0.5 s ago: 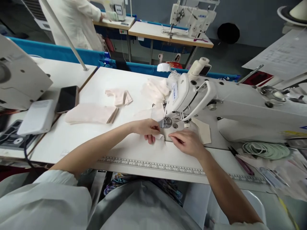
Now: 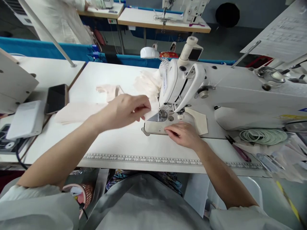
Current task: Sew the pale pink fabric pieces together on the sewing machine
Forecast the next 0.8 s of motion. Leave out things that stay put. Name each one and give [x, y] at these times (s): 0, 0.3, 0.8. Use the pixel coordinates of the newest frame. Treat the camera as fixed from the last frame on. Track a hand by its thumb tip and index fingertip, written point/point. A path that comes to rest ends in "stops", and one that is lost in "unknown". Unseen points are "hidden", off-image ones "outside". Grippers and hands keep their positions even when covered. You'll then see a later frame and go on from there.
small pale pink fabric piece: [151, 114] [160, 143] [157, 144]
left hand: [147, 110]/[147, 113] [158, 158]/[160, 152] [151, 126]/[149, 126]
right hand: [168, 130]/[165, 133] [169, 130]/[167, 132] [163, 137]/[166, 136]

